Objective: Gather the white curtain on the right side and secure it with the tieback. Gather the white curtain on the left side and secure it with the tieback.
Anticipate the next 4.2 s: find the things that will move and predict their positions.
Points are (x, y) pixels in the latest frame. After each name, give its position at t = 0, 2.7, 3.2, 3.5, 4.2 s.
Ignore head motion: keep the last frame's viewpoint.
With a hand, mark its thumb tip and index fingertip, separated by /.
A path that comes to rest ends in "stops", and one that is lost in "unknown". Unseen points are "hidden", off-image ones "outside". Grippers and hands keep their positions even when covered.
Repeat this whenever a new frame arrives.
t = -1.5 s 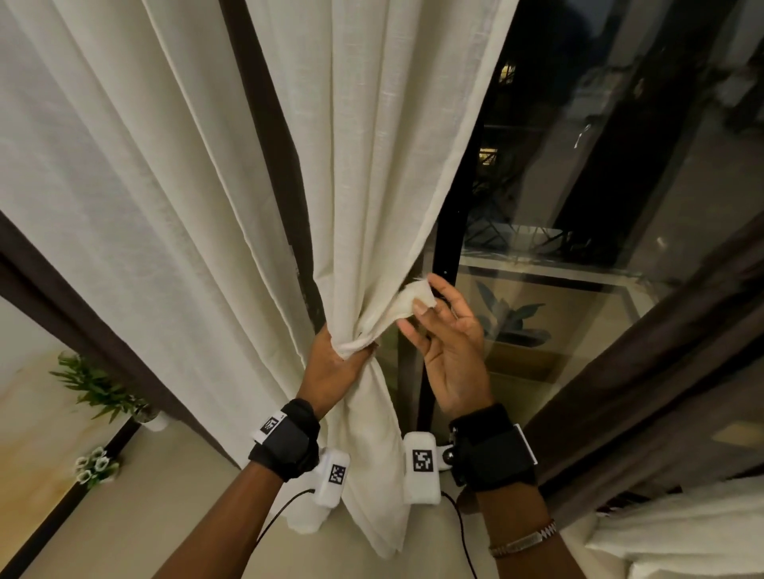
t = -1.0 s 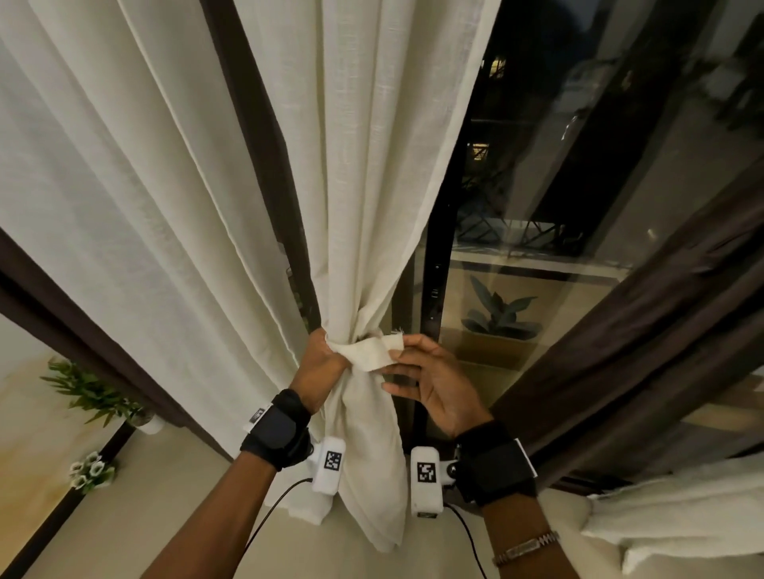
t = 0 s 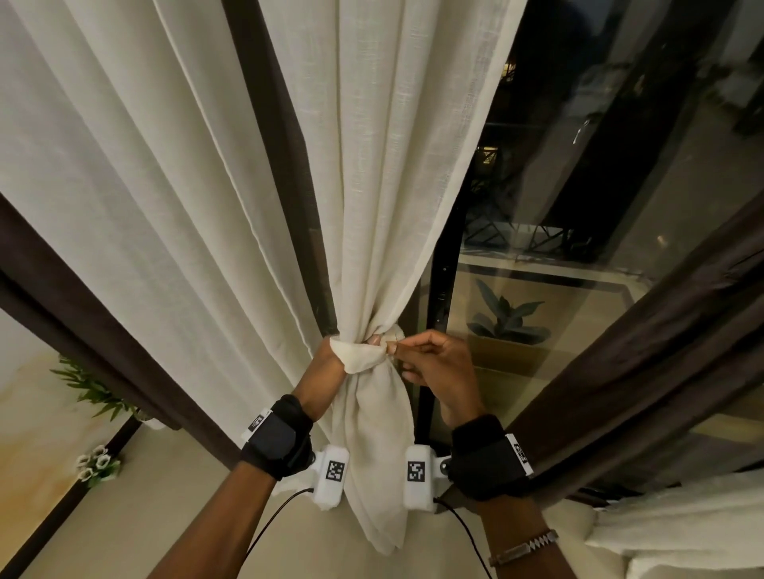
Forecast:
white sheer curtain: (376, 203) (273, 155) stops
white sheer curtain: (167, 203) (167, 203) (155, 127) (129, 107) (137, 115)
white fabric tieback: (361, 353) hidden (388, 338) stops
left hand: (386, 345)/(375, 337) (238, 213)/(227, 198) (231, 245)/(200, 203) (197, 242)/(181, 216) (194, 254)/(189, 233)
right hand: (392, 346)/(397, 347) (256, 176)/(269, 168) (273, 211)/(319, 203) (236, 223)/(253, 225) (214, 238)/(236, 231)

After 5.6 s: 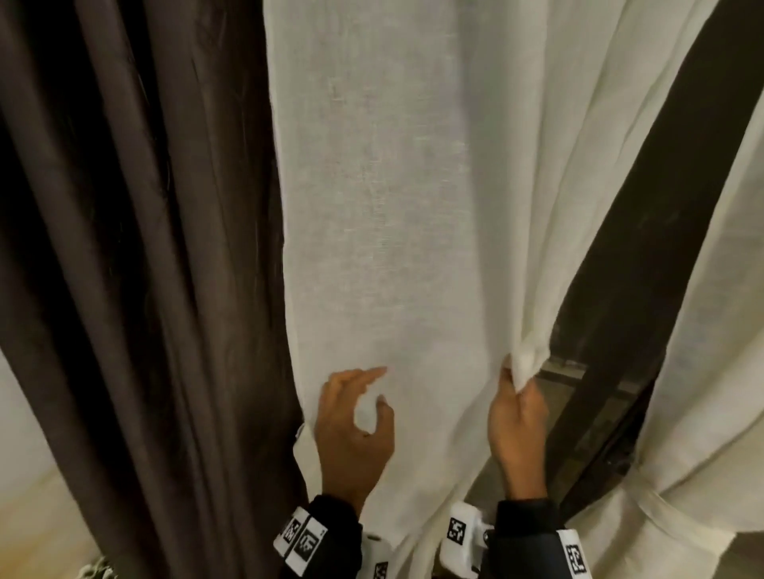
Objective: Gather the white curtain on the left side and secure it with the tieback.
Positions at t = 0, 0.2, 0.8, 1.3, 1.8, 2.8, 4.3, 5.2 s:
white sheer curtain: (442, 239) (443, 242) (496, 245) (521, 270) (461, 313) (439, 315) (418, 329) (443, 321)
white fabric tieback: (306, 451) (306, 451) (306, 451) (306, 451) (440, 459) (434, 479) (431, 525) (434, 499)
left hand: (381, 398)/(385, 372) (349, 364)/(307, 342) (477, 449)/(469, 407) (433, 489)/(421, 438) (439, 454)/(436, 425) (429, 424)/(430, 428) (444, 491)/(416, 443) (435, 470)/(415, 432)
right hand: (506, 365)/(492, 360) (535, 360)/(523, 355) (433, 390)/(452, 358) (490, 396)/(480, 396) (438, 429)/(433, 432) (414, 485)/(435, 481) (427, 463)/(425, 423) (411, 457)/(423, 432)

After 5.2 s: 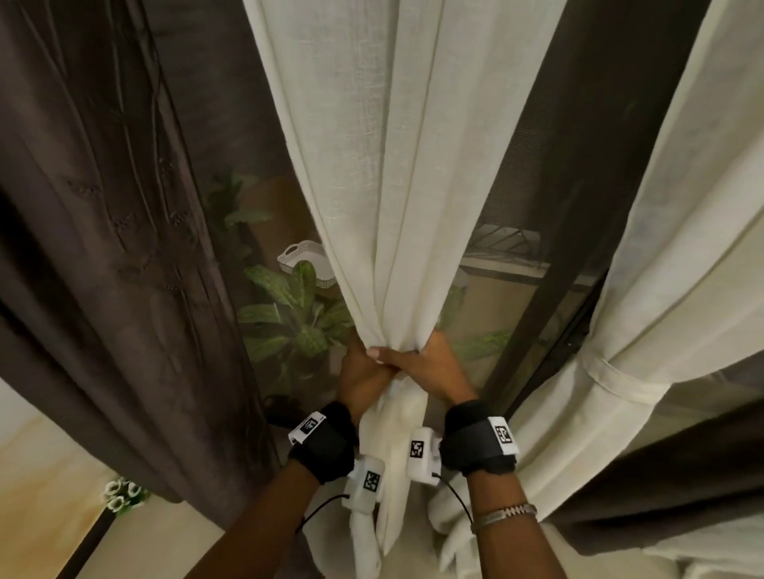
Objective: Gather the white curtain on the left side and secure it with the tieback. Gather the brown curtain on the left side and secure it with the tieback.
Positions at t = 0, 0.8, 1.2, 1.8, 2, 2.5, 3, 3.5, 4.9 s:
white sheer curtain: (396, 215) (438, 203) (442, 204) (434, 210) (431, 208) (432, 208) (433, 209) (427, 218) (402, 110)
white fabric tieback: (400, 388) (383, 361) (394, 350) (398, 365) (397, 361) (388, 357) (404, 374) (407, 370) (388, 367)
left hand: (401, 363)/(381, 332) (362, 396)/(365, 391) (370, 416)/(395, 406) (397, 375)/(387, 376) (396, 372)/(398, 368) (389, 360)/(387, 360) (424, 386)/(403, 372) (416, 372)/(396, 360) (312, 179)/(288, 158)
right hand: (374, 353)/(385, 330) (411, 320)/(418, 321) (414, 316)/(419, 318) (411, 329)/(416, 336) (410, 330)/(415, 337) (412, 329)/(415, 337) (409, 333)/(411, 338) (409, 342)/(417, 341) (520, 124)/(577, 101)

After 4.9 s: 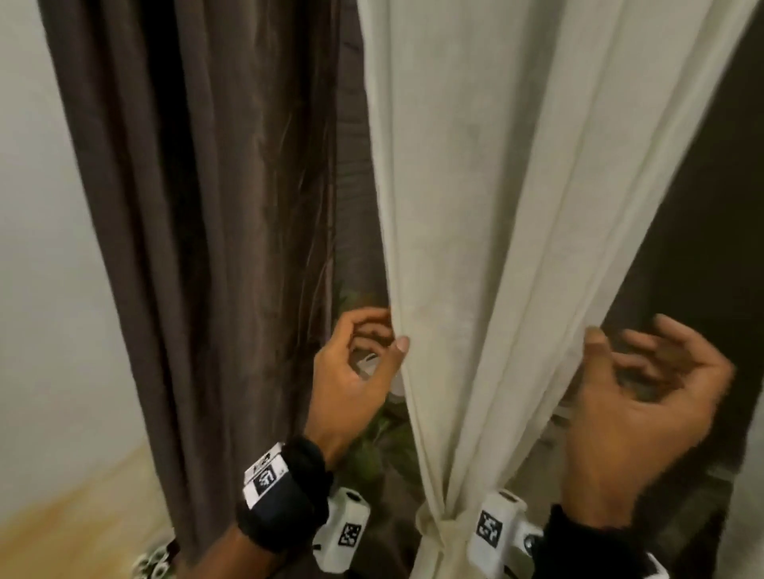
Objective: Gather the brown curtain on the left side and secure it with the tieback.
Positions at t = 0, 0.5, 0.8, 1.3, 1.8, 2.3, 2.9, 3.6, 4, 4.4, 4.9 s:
brown curtain: (215, 251) (215, 251) (211, 260) (208, 227) (219, 225) (190, 205) (195, 196) (190, 214) (209, 226) (213, 251) (271, 280)
brown tieback with white tabs: hidden hidden hidden hidden hidden hidden hidden hidden (151, 339) (151, 339) (155, 399)
left hand: (402, 338)/(387, 318) (222, 354)/(216, 344) (232, 346)/(203, 320) (268, 372)/(264, 330) (207, 325)/(168, 292) (187, 347)/(192, 331) (165, 314)/(162, 301) (185, 335)/(199, 305) (200, 343)/(207, 322) (203, 357)/(220, 348) (200, 429)/(220, 398)
right hand: (596, 332)/(657, 321) (241, 372)/(317, 331) (285, 358)/(326, 335) (297, 338)/(305, 328) (280, 341)/(286, 345) (203, 313)/(247, 304) (204, 307)/(190, 330) (150, 355)/(160, 317) (177, 400)/(163, 361) (168, 391)/(213, 352) (234, 405)/(239, 390)

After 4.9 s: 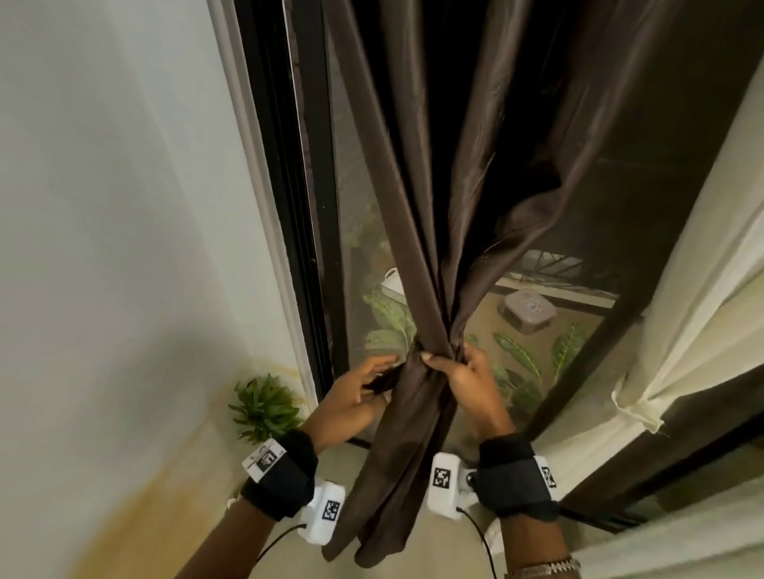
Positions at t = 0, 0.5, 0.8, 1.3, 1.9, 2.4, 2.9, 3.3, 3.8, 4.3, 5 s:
brown curtain: (460, 203) (460, 207) (428, 215) (403, 209) (364, 206) (364, 206) (417, 218) (408, 216) (412, 212) (412, 213) (400, 201)
brown tieback with white tabs: (386, 380) (407, 396) (424, 393) (419, 405) (375, 415) (444, 377) (430, 395) (423, 378) (420, 373) (413, 371) (407, 365)
left hand: (396, 394)/(401, 357) (413, 415)/(407, 414) (430, 394)/(430, 393) (436, 372)/(400, 350) (392, 387)/(401, 369) (396, 362)/(377, 374) (411, 402)/(399, 366) (424, 386)/(426, 380) (425, 380)/(419, 378) (413, 380)/(408, 382) (395, 323)/(375, 357)
right hand: (425, 361)/(422, 343) (429, 352)/(427, 335) (416, 383)/(413, 353) (388, 403)/(387, 355) (424, 404)/(394, 375) (438, 378)/(432, 383) (428, 376)/(439, 382) (433, 370)/(434, 369) (432, 369)/(421, 357) (422, 376)/(418, 369) (447, 318)/(451, 298)

